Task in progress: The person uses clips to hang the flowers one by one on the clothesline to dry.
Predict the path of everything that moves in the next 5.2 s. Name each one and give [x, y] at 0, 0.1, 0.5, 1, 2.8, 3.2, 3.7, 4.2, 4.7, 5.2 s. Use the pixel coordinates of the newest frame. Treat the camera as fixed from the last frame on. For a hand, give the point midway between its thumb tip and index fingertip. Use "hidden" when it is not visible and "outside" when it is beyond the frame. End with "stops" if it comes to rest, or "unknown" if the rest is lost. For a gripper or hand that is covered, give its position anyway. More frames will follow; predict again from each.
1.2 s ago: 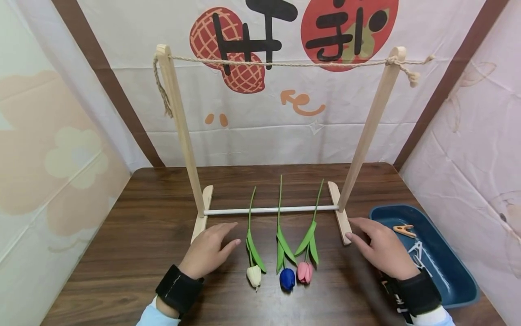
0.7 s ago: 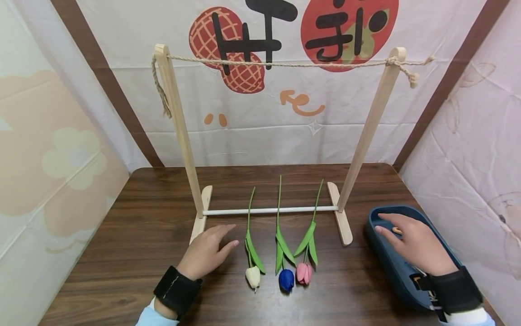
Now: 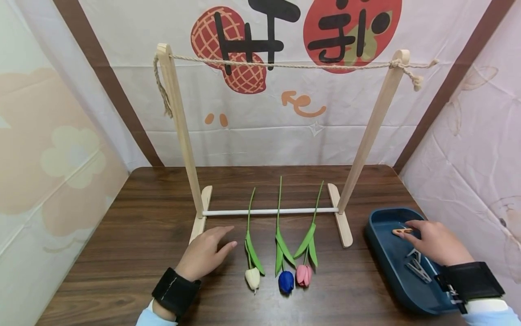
light grey clothespin: [414, 257] [414, 257] [414, 257] [415, 254] [420, 242] [422, 235] [414, 221] [393, 212] [372, 210] [355, 211]
right hand: [391, 231] [395, 233] [407, 248] [404, 255] [414, 256] [416, 249] [407, 230] [386, 218] [364, 215] [349, 217]

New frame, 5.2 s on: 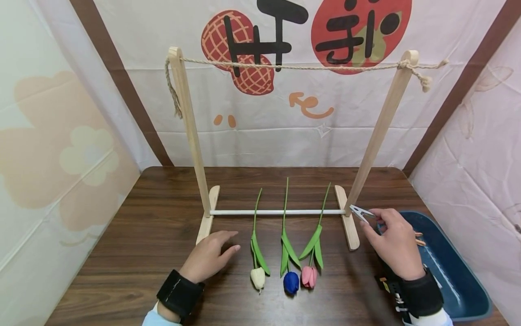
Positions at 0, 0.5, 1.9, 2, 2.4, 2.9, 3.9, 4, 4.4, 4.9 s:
light grey clothespin: [361, 213] [354, 219] [352, 223] stops
right hand: [355, 219] [346, 223] [343, 225] stops

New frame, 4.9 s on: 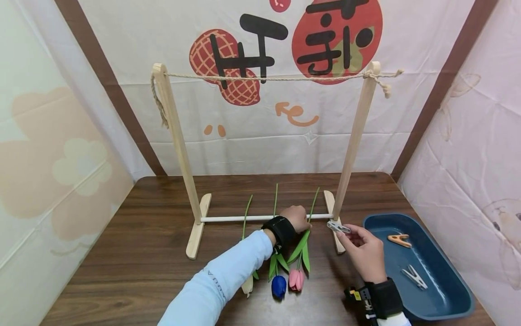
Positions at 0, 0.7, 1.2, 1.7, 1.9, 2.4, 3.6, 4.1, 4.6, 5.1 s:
pink tulip with green stem: [306, 238] [310, 237] [310, 235] [313, 229] [314, 225] [314, 218] [319, 182] [320, 164] [319, 155] [318, 154]
left hand: [295, 228] [299, 226] [302, 227] [306, 220] [307, 218] [306, 212] [310, 185] [312, 167] [311, 156] [310, 156]
right hand: [329, 229] [330, 230] [331, 229] [330, 229] [329, 230] [329, 230] [329, 231] [329, 230] [329, 229] [337, 222]

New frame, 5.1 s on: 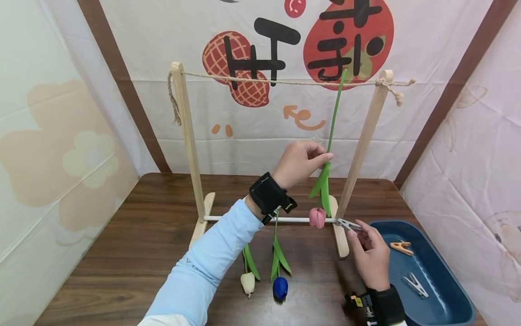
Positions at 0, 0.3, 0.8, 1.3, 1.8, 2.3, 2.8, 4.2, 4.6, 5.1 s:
light grey clothespin: [349, 225] [359, 223] [374, 213] [387, 188] [393, 159] [388, 127] [379, 94] [357, 77] [355, 77] [349, 80]
right hand: [342, 225] [349, 224] [366, 216] [381, 190] [387, 161] [384, 127] [375, 93] [357, 73] [353, 72] [347, 75]

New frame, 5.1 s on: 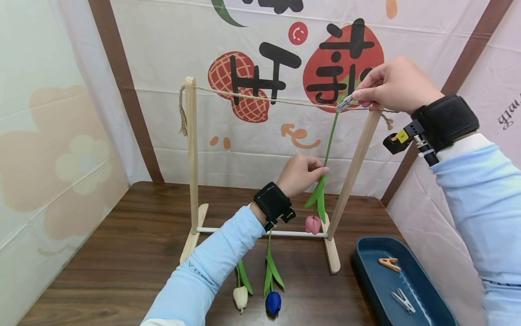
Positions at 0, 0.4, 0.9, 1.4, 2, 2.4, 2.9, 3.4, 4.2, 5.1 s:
light grey clothespin: [347, 103] [343, 107] [339, 112] [339, 118] [339, 118] [339, 116] [339, 117] [341, 116] stops
left hand: [316, 172] [315, 174] [312, 177] [312, 180] [314, 180] [317, 179] [316, 178] [316, 175] [309, 177] [298, 178]
right hand: [345, 98] [341, 101] [334, 105] [333, 111] [332, 111] [334, 109] [333, 108] [333, 108] [345, 101] [341, 115]

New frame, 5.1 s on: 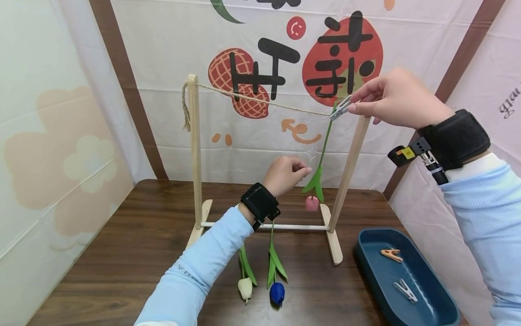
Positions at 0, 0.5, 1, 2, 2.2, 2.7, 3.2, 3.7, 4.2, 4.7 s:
left hand: [298, 172] [292, 173] [283, 175] [275, 191] [271, 194] [266, 204] [259, 215] [260, 226] [259, 231] [258, 235]
right hand: [339, 108] [339, 123] [333, 144] [322, 175] [319, 181] [316, 193] [315, 206] [317, 216] [316, 227] [314, 233]

